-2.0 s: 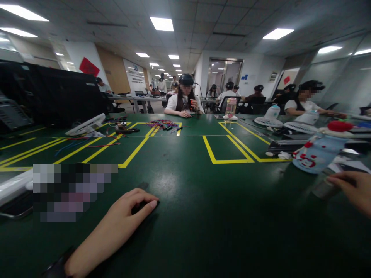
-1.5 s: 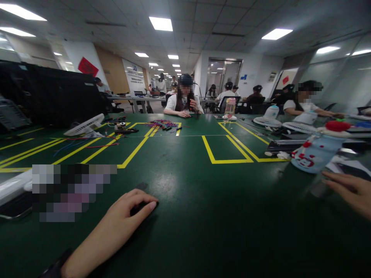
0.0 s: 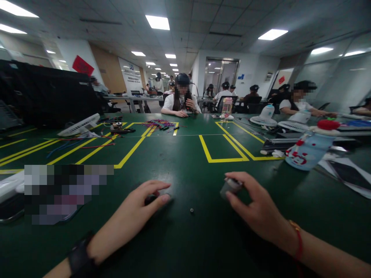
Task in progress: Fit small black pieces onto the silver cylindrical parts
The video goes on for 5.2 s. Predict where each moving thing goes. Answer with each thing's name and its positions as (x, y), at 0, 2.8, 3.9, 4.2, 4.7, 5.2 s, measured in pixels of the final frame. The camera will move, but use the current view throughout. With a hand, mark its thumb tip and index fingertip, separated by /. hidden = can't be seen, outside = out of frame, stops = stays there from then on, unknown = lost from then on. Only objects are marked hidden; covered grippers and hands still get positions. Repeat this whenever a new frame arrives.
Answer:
silver cylindrical motor: (230, 188) (305, 184) (206, 208) (228, 197) hidden hidden
left hand: (168, 196)/(172, 186) (154, 190)/(155, 189) (196, 212)/(200, 211) (182, 203)/(185, 191) (153, 188)/(156, 188) (153, 194)/(158, 192)
right hand: (232, 195)/(229, 177) (305, 179)/(313, 172) (209, 221)/(204, 202) (229, 202)/(224, 182) (276, 185)/(284, 167) (267, 170)/(271, 170)

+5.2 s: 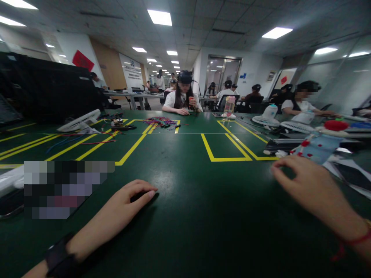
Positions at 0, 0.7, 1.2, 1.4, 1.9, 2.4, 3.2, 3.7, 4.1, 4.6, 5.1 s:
silver cylindrical motor: hidden (316, 190) (315, 187) (280, 181) (204, 204) (213, 202) (307, 189) (307, 189) (307, 189) (233, 194) (204, 204)
small black ring piece: hidden hidden hidden hidden (204, 199) (197, 208) (196, 209) hidden hidden hidden (198, 197)
left hand: (156, 193)/(160, 190) (157, 194)/(161, 191) (156, 195)/(160, 192) (157, 195)/(160, 192) (186, 198)/(191, 190) (194, 208)/(199, 206) (153, 193)/(156, 186) (153, 195)/(157, 188) (153, 196)/(157, 189) (154, 196)/(157, 190) (205, 197)/(212, 196)
right hand: (273, 170)/(276, 170) (321, 180)/(329, 182) (315, 184)/(324, 176) (281, 181)/(277, 168) (204, 222)/(206, 181) (214, 214)/(210, 190) (216, 210)/(211, 190) unknown

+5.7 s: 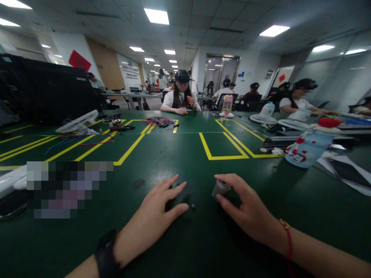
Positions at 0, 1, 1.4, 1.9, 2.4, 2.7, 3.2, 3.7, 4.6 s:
silver cylindrical motor: (221, 190) (302, 184) (302, 184) (302, 184) (302, 184) (302, 183) (296, 184) (223, 197) (198, 198)
small black ring piece: (193, 206) hidden hidden hidden hidden hidden hidden hidden (198, 195)
left hand: (184, 204)/(186, 182) (143, 186)/(143, 174) (149, 189)/(149, 176) (148, 190)/(148, 177) (137, 181)/(138, 172) (136, 182)/(138, 173) (145, 187)/(143, 177) (147, 191)/(145, 184) (187, 184)/(193, 183)
right hand: (225, 197)/(219, 177) (231, 186)/(229, 185) (308, 177)/(312, 179) (309, 175)/(313, 176) unknown

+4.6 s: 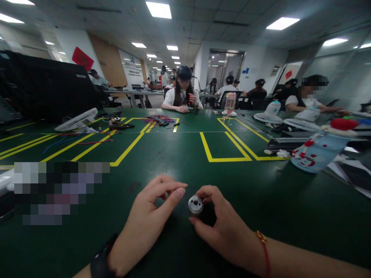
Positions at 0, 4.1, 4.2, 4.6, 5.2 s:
silver cylindrical motor: (195, 205) hidden hidden (242, 203) (196, 203)
left hand: (183, 192)/(189, 190) (149, 193)/(154, 192) (149, 193)/(154, 193) (155, 196)/(159, 197) (188, 196)/(194, 199)

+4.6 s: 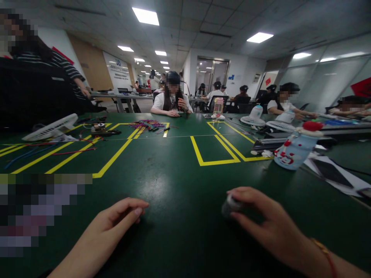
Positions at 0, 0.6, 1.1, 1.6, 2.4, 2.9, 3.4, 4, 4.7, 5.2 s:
silver cylindrical motor: (231, 206) (185, 211) (222, 195) (300, 187) (300, 187) (300, 187) hidden hidden (188, 209) (191, 208)
small black ring piece: hidden (189, 212) (176, 223) (176, 223) hidden hidden hidden hidden hidden (176, 219)
left hand: (144, 208)/(149, 208) (179, 204)/(185, 206) (156, 210)/(162, 195) (140, 201)/(143, 196) (142, 203)/(144, 199) (141, 204)/(144, 202) (143, 204)/(145, 204) (143, 204)/(147, 204) (186, 206)/(192, 202) (172, 219)/(179, 207)
right hand: (241, 213)/(237, 195) (191, 231)/(189, 201) (226, 203)/(225, 184) (289, 186)/(307, 168) unknown

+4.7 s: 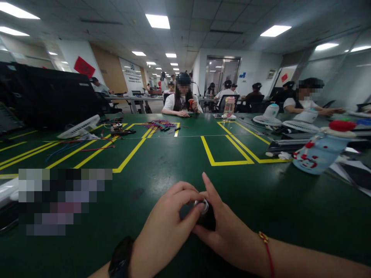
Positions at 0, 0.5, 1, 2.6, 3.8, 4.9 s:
silver cylindrical motor: (203, 207) (205, 206) (329, 192) hidden (210, 203) hidden
left hand: (201, 203)/(207, 201) (187, 216)/(192, 204) (159, 204)/(161, 198) (159, 202)/(160, 194) (189, 212)/(196, 206) (162, 204)/(167, 196)
right hand: (197, 230)/(204, 179) (205, 217)/(203, 194) (314, 191)/(330, 173) unknown

